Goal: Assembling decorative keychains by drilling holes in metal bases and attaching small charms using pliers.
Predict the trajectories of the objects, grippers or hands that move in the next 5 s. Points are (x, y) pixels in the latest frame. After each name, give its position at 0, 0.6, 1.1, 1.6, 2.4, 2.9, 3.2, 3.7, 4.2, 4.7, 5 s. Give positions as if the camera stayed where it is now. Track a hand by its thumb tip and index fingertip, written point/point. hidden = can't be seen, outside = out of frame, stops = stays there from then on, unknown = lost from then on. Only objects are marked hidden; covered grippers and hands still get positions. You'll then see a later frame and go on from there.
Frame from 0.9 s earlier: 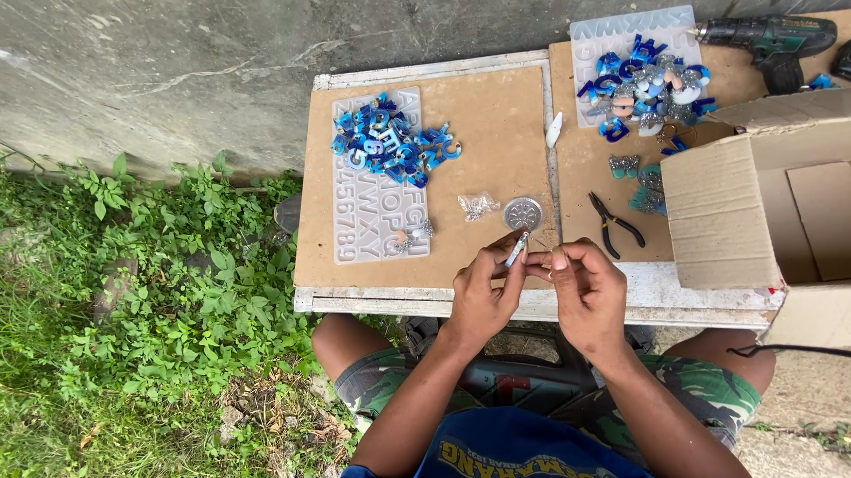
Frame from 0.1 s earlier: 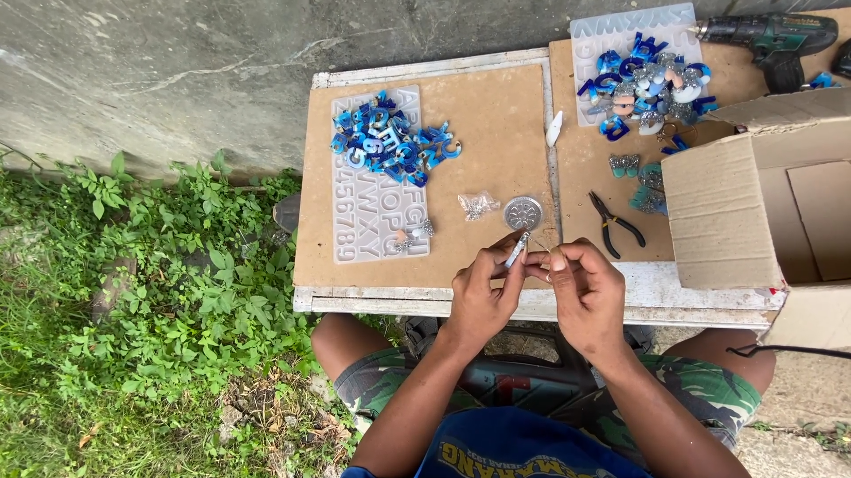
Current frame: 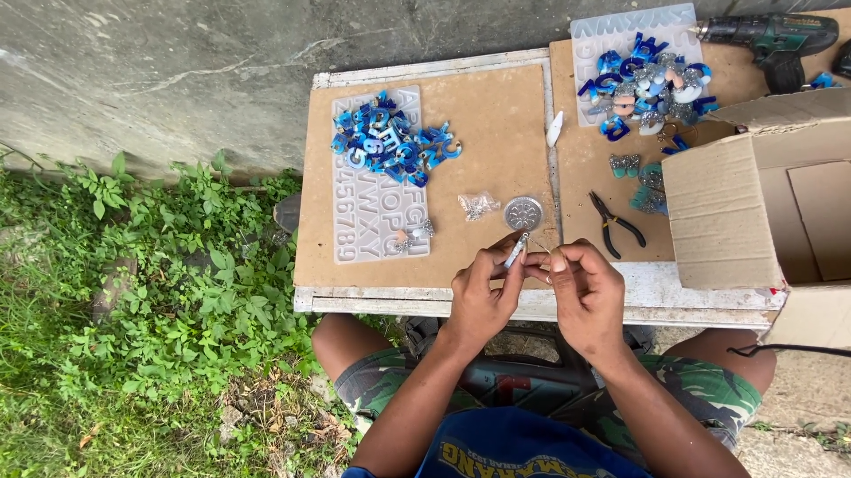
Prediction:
blue and silver glitter butterfly charm: (516, 250) (486, 239) (470, 251) (482, 246) (489, 246) (490, 247) (490, 247) (493, 246) (489, 246) (467, 238) (460, 243)
thin pale applicator stick: (544, 247) (544, 220) (537, 223) (535, 221) (518, 242) (519, 243) (519, 244) (519, 245) (518, 245) (533, 225) (537, 227)
left hand: (516, 257)/(508, 262) (480, 241)/(484, 230) (477, 258)/(474, 240) (472, 250)/(489, 237) (495, 257)/(492, 235) (497, 259)/(493, 235) (494, 258)/(494, 236) (493, 256)/(499, 237) (491, 256)/(494, 237) (461, 245)/(475, 231) (455, 251)/(466, 241)
right hand: (559, 259)/(547, 266) (563, 233)/(552, 240) (538, 230)/(536, 232) (543, 227)/(539, 231) (533, 244)/(524, 253) (528, 246)/(522, 255) (529, 248)/(520, 255) (528, 253)/(519, 258) (528, 247)/(518, 258) (548, 232)/(536, 240) (544, 234)/(543, 230)

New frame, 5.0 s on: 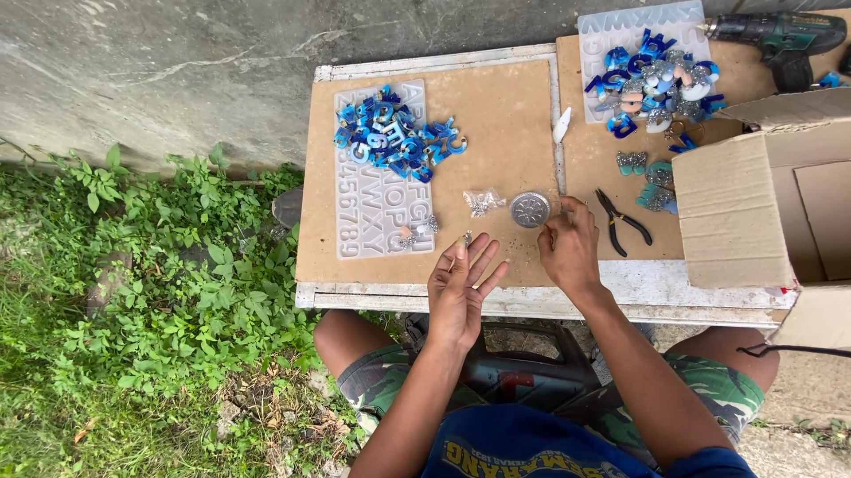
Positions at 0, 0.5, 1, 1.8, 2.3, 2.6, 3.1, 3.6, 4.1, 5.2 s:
blue and silver glitter butterfly charm: (467, 240) (478, 240) (487, 242) (483, 245) (475, 260) (479, 261) (484, 258) (483, 258) (484, 257) (498, 254)
thin pale applicator stick: (543, 224) (538, 216) (514, 237) (517, 238) (547, 222) (541, 220) (535, 230) (515, 256) (513, 256) (530, 243)
left hand: (462, 248)/(473, 238) (472, 246)/(485, 236) (489, 253)/(489, 234) (474, 249)/(492, 237) (456, 246)/(496, 266) (465, 249)/(495, 269) (471, 245)/(499, 267) (470, 245)/(498, 267) (470, 245)/(497, 267) (478, 256)/(516, 260)
right hand: (549, 231)/(548, 227) (546, 217)/(545, 219) (524, 247)/(519, 256) (527, 249)/(520, 257) (554, 226)/(554, 227) (545, 228)/(546, 228) (546, 235)/(540, 248) (523, 255)/(527, 268) (523, 256)/(527, 270) (538, 248)/(545, 242)

